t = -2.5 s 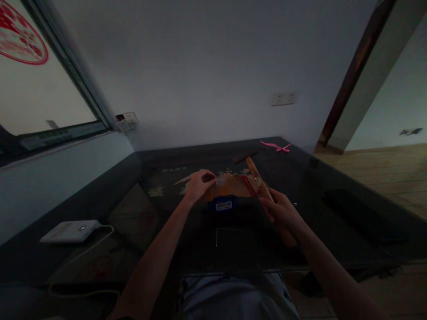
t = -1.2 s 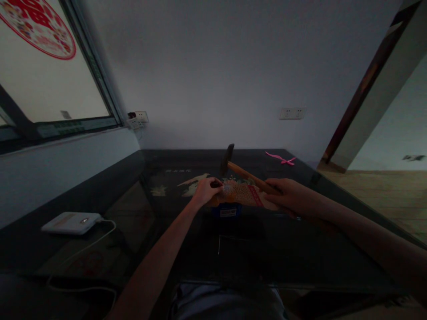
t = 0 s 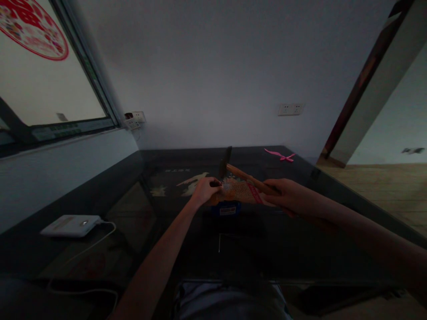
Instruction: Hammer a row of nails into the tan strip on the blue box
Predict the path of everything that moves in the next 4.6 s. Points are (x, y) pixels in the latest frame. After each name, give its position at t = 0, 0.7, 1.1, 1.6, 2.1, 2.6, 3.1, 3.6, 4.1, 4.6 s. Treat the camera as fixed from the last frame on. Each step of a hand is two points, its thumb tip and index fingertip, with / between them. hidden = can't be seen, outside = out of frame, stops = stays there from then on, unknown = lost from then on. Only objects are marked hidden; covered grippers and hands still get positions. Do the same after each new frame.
wooden-handled hammer: (253, 181) (279, 187) (283, 189) (281, 192) (280, 192) (278, 193) stops
thin metal nail: hidden hidden hidden (223, 222) (232, 225) (224, 183) stops
left hand: (222, 188)/(220, 187) (215, 190)/(219, 186) (224, 237)/(224, 231) (221, 225)/(224, 224) (232, 229)/(235, 225) (224, 182)/(225, 183) (226, 180)/(226, 180) (226, 183)/(226, 183) stops
right hand: (261, 201)/(263, 199) (273, 198)/(270, 192) (279, 197)/(275, 191) (277, 198)/(272, 192) (275, 199)/(270, 194) (274, 199)/(269, 195) (271, 201)/(268, 197) stops

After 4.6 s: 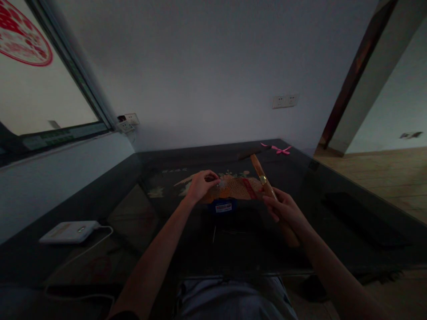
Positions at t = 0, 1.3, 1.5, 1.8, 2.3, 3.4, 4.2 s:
wooden-handled hammer: (268, 188) (250, 173) (247, 179) (249, 176) (247, 181) (246, 181) (252, 175)

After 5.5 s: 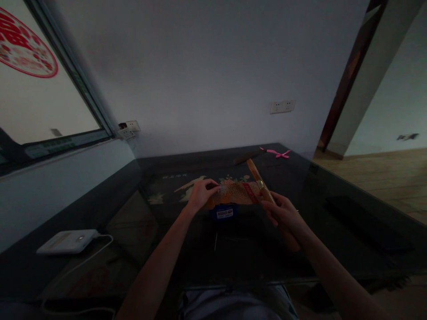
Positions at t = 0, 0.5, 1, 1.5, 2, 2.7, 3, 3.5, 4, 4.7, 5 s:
wooden-handled hammer: (265, 192) (264, 193) (265, 193) (264, 194) (265, 193) (265, 194) (264, 195) (264, 195) (262, 196) (253, 177) (251, 184)
thin metal nail: (216, 242) (216, 242) (213, 240) (212, 238) (220, 234) (223, 183) (224, 185) stops
left hand: (218, 188)/(219, 188) (220, 187)/(220, 183) (222, 236)/(217, 238) (207, 236)/(208, 238) (215, 239)/(223, 238) (222, 183)/(222, 182) (223, 186)/(223, 185) stops

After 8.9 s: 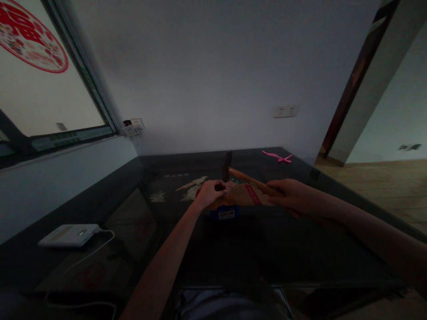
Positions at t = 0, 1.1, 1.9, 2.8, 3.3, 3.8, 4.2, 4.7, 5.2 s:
wooden-handled hammer: (256, 182) (260, 181) (274, 197) (279, 191) (279, 192) (276, 193) (275, 193) (266, 181) (268, 181)
thin metal nail: hidden hidden hidden (237, 235) (228, 179) (231, 185) stops
left hand: (226, 192)/(227, 190) (226, 190)/(227, 189) (238, 245)/(239, 240) (236, 237)/(242, 235) (226, 179)/(226, 178) (231, 186)/(229, 185) stops
right hand: (265, 202)/(264, 200) (268, 202)/(265, 201) (274, 204)/(268, 202) (274, 205)/(271, 202) (274, 203)/(274, 206) (271, 205)/(272, 208) (270, 205)/(271, 208) (271, 196)/(278, 200) (274, 195)/(280, 202)

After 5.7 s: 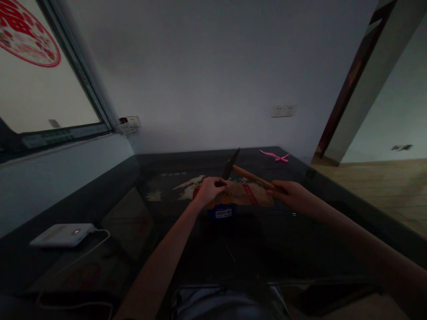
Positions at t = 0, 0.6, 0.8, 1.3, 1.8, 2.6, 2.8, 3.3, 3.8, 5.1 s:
wooden-handled hammer: (257, 180) (256, 175) (256, 182) (260, 178) (273, 191) (275, 196) (274, 196) (274, 197) (274, 197) (271, 199)
thin metal nail: (231, 254) (231, 254) (231, 254) (231, 254) (231, 254) (233, 250) (233, 247) (231, 226) (230, 182) (231, 186)
left hand: (227, 187)/(228, 187) (227, 188)/(228, 188) (228, 189)/(227, 187) (228, 188)/(228, 187) (218, 180)/(221, 176) (233, 251)/(232, 247) (231, 244)/(230, 243) (230, 226)/(231, 223) (229, 183)/(227, 183) (230, 186)/(229, 187)
right hand: (268, 192)/(275, 198) (268, 189)/(274, 193) (269, 191)/(273, 196) (272, 190)/(278, 195) (273, 200)/(270, 204) (275, 202)/(271, 206) (274, 202)/(270, 206) (274, 203)/(270, 207) (273, 203)/(271, 207) (268, 204)/(265, 207)

